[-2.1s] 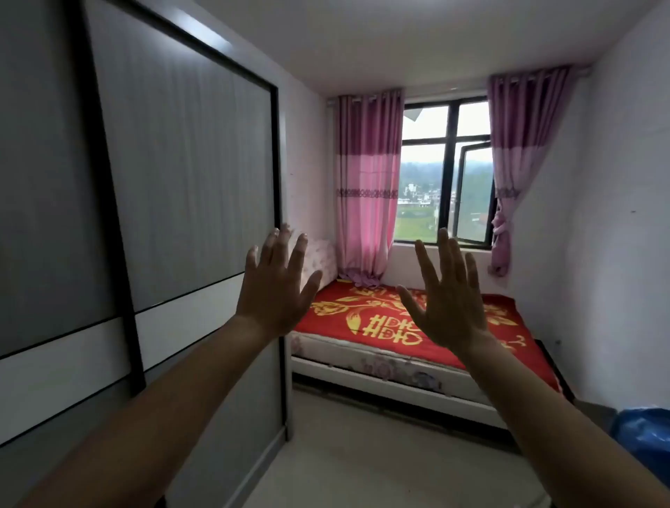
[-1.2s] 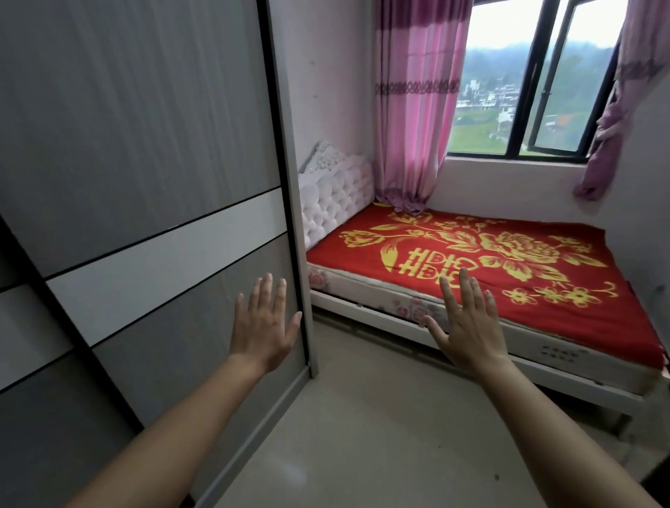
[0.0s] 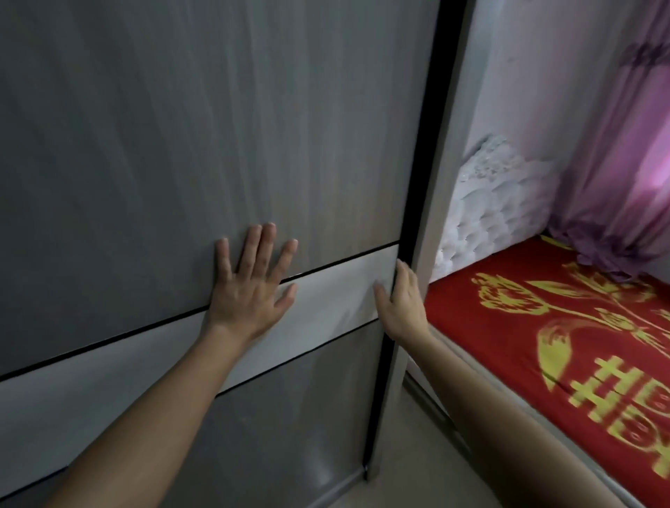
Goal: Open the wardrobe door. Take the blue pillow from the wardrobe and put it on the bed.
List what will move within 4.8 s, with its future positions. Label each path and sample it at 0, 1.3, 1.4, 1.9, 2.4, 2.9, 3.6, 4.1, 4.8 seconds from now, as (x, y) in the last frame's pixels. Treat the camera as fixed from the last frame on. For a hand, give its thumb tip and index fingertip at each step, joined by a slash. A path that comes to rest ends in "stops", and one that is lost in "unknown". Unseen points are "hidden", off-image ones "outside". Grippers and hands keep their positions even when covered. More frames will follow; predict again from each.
gray sliding wardrobe door with white stripe: (225, 283) (125, 320) (99, 324) outside outside outside stops
left hand: (293, 281)/(288, 237) (232, 316)/(212, 272) (214, 321)/(190, 277) (148, 331)/(107, 286) (58, 368)/outside (123, 386)/(49, 353) (242, 376)/(221, 352) (255, 430)/(237, 410) (260, 469)/(259, 448)
right hand: (380, 282)/(402, 260) (361, 301)/(370, 273) (349, 307)/(358, 277) (295, 367)/(275, 314) (213, 433)/(188, 400) (264, 435)/(252, 396) (317, 377)/(311, 347) (296, 410)/(288, 385) (302, 453)/(284, 427)

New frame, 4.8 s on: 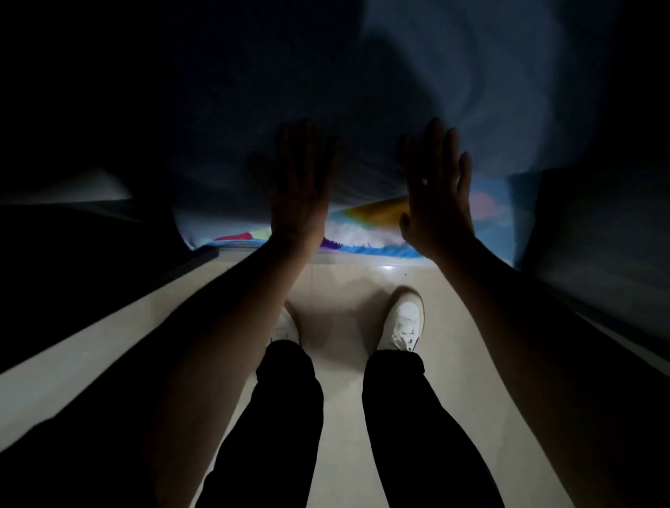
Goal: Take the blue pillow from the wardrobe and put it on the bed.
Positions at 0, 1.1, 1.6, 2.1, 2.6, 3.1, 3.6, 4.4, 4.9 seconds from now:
blue pillow: (366, 100) (369, 73) (391, 113) (430, 186) (485, 372) outside hidden hidden hidden
left hand: (322, 190)/(333, 147) (296, 111)/(326, 17) unknown
right hand: (417, 214)/(412, 141) (431, 164)/(450, 35) unknown

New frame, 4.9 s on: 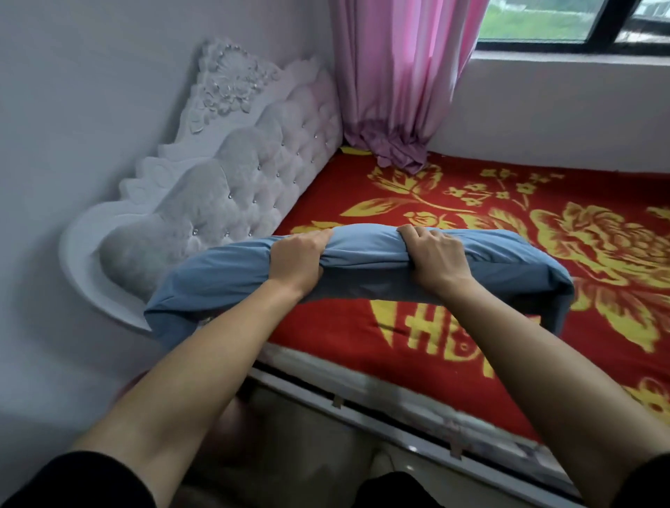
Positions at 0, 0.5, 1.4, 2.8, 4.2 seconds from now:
blue pillow: (364, 264) (329, 212) (347, 227) (330, 231) (321, 232)
left hand: (311, 257)/(331, 229) (284, 200)/(296, 179) (320, 215)/(305, 204) (284, 235)/(279, 230) (276, 255)/(267, 248)
right hand: (418, 251)/(407, 232) (356, 188)/(346, 175) (348, 238)/(369, 255) (343, 247)/(356, 259) (326, 289)/(326, 262)

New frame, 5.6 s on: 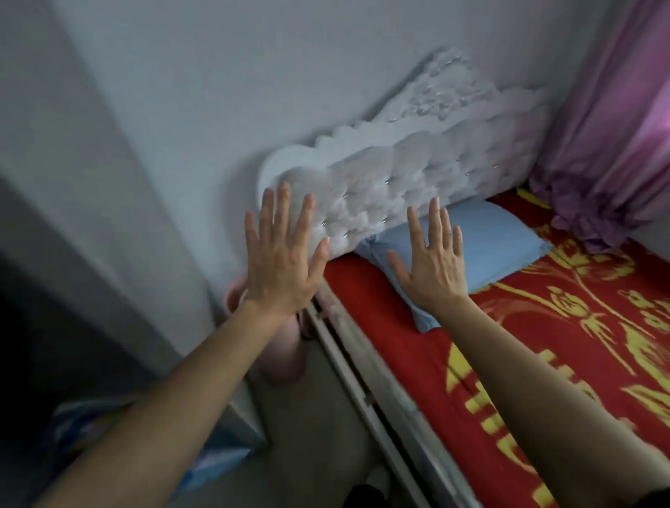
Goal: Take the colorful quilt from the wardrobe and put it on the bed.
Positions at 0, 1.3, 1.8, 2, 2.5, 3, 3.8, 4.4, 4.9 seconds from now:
colorful patterned quilt: (204, 461) (204, 461) (204, 461) (204, 461) (204, 461) (189, 426) (167, 482) (204, 501) (352, 467)
left hand: (325, 240)/(307, 197) outside outside outside (112, 497)/(104, 462) (138, 506)/(138, 468) (69, 501)/(80, 482) outside outside
right hand: (391, 252)/(413, 211) outside (47, 436)/(61, 383) (85, 432)/(101, 387) (137, 484)/(148, 443) (177, 483)/(176, 457) (122, 496)/(127, 473) outside outside

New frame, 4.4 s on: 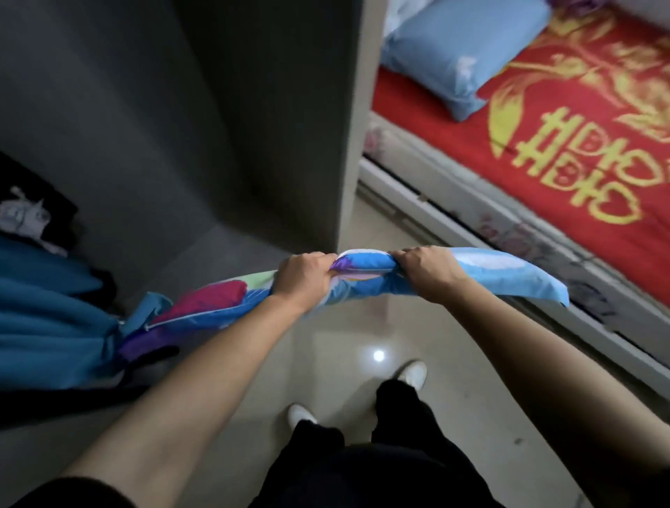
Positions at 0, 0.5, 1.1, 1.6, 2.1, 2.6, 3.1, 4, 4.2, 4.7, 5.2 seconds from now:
colorful patterned quilt: (356, 278) (538, 180) (559, 64) (588, 6) outside outside (479, 36) (479, 12) (468, 26) (467, 27) (471, 18)
left hand: (341, 274)/(337, 261) (605, 120)/(591, 117) outside outside outside outside (445, 6)/outside outside (434, 3)/outside (430, 6)/outside (453, 4)/outside
right hand: (398, 268)/(391, 257) (624, 194)/(647, 133) (651, 33)/(656, 8) outside outside outside (465, 16)/(475, 16) outside (502, 21)/(510, 45) (495, 34)/(495, 67) (487, 19)/(506, 20)

